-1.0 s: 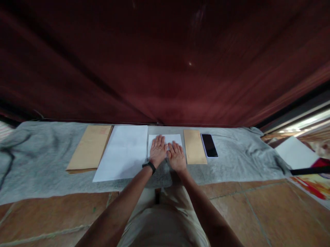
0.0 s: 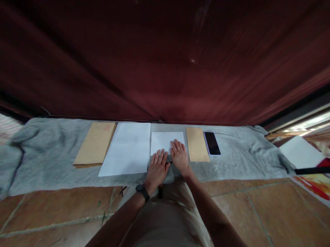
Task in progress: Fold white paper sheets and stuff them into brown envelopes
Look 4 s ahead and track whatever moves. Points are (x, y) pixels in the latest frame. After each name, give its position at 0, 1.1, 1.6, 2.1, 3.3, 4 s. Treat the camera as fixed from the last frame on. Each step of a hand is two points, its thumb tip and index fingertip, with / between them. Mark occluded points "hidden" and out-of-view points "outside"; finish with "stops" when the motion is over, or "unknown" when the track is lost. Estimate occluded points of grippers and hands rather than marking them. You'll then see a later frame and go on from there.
left hand: (168, 164)/(167, 154) (169, 165)/(168, 154) (169, 165)/(168, 154) (169, 161)/(168, 151) (165, 154)/(163, 144) (166, 154)/(164, 145)
right hand: (171, 151)/(171, 143) (171, 140)/(172, 134) (173, 155)/(174, 146) (174, 159)/(175, 150) stops

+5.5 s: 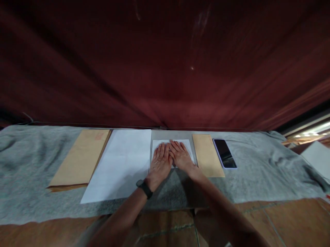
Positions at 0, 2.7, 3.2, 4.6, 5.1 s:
left hand: (168, 158)/(167, 147) (167, 174)/(177, 165) (179, 184)/(179, 171) (183, 183)/(181, 169) (172, 181)/(173, 166)
right hand: (171, 152)/(167, 145) (190, 161)/(189, 160) (167, 165)/(161, 162) (175, 159)/(174, 151) (175, 170)/(177, 157)

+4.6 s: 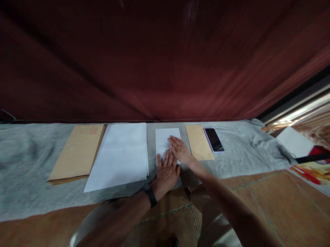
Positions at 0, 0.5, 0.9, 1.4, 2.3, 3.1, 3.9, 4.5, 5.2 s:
left hand: (179, 166)/(176, 156) (169, 166)/(169, 153) (164, 163)/(163, 150) (176, 157)/(173, 145) (173, 148)/(171, 138) (167, 143)/(164, 134) (168, 149)/(163, 139) (172, 160)/(170, 149) (166, 152)/(165, 141)
right hand: (170, 147)/(169, 140) (171, 157)/(172, 146) (175, 157)/(177, 146) (177, 157)/(176, 147) (176, 147)/(176, 140) (172, 137)/(174, 130) (172, 138)/(175, 130) (171, 138)/(174, 130) (168, 145)/(168, 137)

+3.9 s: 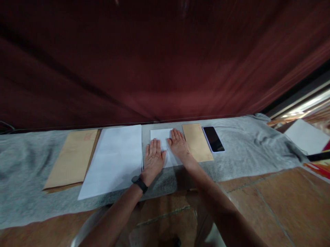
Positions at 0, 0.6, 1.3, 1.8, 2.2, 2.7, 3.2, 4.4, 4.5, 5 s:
left hand: (164, 152)/(159, 142) (168, 164)/(166, 152) (162, 155)/(161, 143) (163, 147)/(158, 137) (160, 150)/(156, 140) (165, 159)/(159, 147) (161, 160)/(157, 148) (163, 146)/(159, 137) (163, 146)/(160, 137) (162, 147)/(157, 137)
right hand: (169, 139)/(172, 131) (167, 140)/(170, 131) (164, 147)/(164, 138) (168, 145)/(169, 136) (168, 144)/(171, 135) (168, 144)/(171, 135) (166, 148)/(165, 138) (170, 140)/(171, 133) (167, 142)/(167, 134) (169, 142)/(171, 134)

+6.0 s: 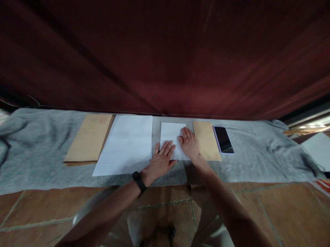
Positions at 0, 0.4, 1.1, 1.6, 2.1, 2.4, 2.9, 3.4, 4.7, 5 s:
folded white paper sheet: (174, 141) (173, 140) (175, 130) (173, 139) stops
left hand: (176, 161)/(175, 148) (170, 151)/(168, 140) (169, 137)/(173, 130) (173, 154)/(176, 154) (168, 156)/(174, 156) (168, 157)/(175, 154) (168, 157)/(178, 152) (169, 156)/(175, 153) (177, 158)/(177, 144) (173, 157)/(176, 145)
right hand: (180, 137)/(182, 129) (181, 138)/(183, 131) (187, 131)/(179, 125) (202, 129)/(195, 127) (175, 151)/(170, 144) (175, 146)/(172, 138) (175, 139)/(173, 132) (176, 146)/(172, 139) (189, 157)/(176, 147) (188, 150)/(181, 146)

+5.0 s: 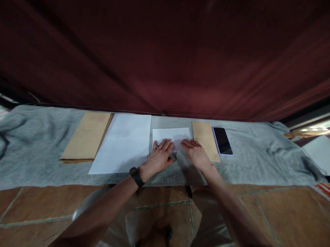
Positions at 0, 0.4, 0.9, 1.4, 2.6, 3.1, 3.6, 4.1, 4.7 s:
folded white paper sheet: (172, 140) (168, 134) (170, 139) (170, 141) (169, 146) (170, 143) (170, 141) (170, 139) (171, 138)
left hand: (171, 157)/(174, 144) (166, 139)/(167, 138) (171, 143)/(174, 143) (168, 148)/(168, 144) (159, 154)/(159, 156) (158, 145)/(157, 146) (157, 143)/(157, 143) (158, 138)/(157, 138) (159, 134)/(157, 133)
right hand: (186, 150)/(179, 146) (199, 136)/(207, 122) (178, 156)/(174, 143) (178, 159)/(169, 153) (182, 155)/(182, 160) (182, 148)/(183, 151) (181, 145)/(183, 148) (181, 141)/(183, 143) (181, 136)/(185, 137)

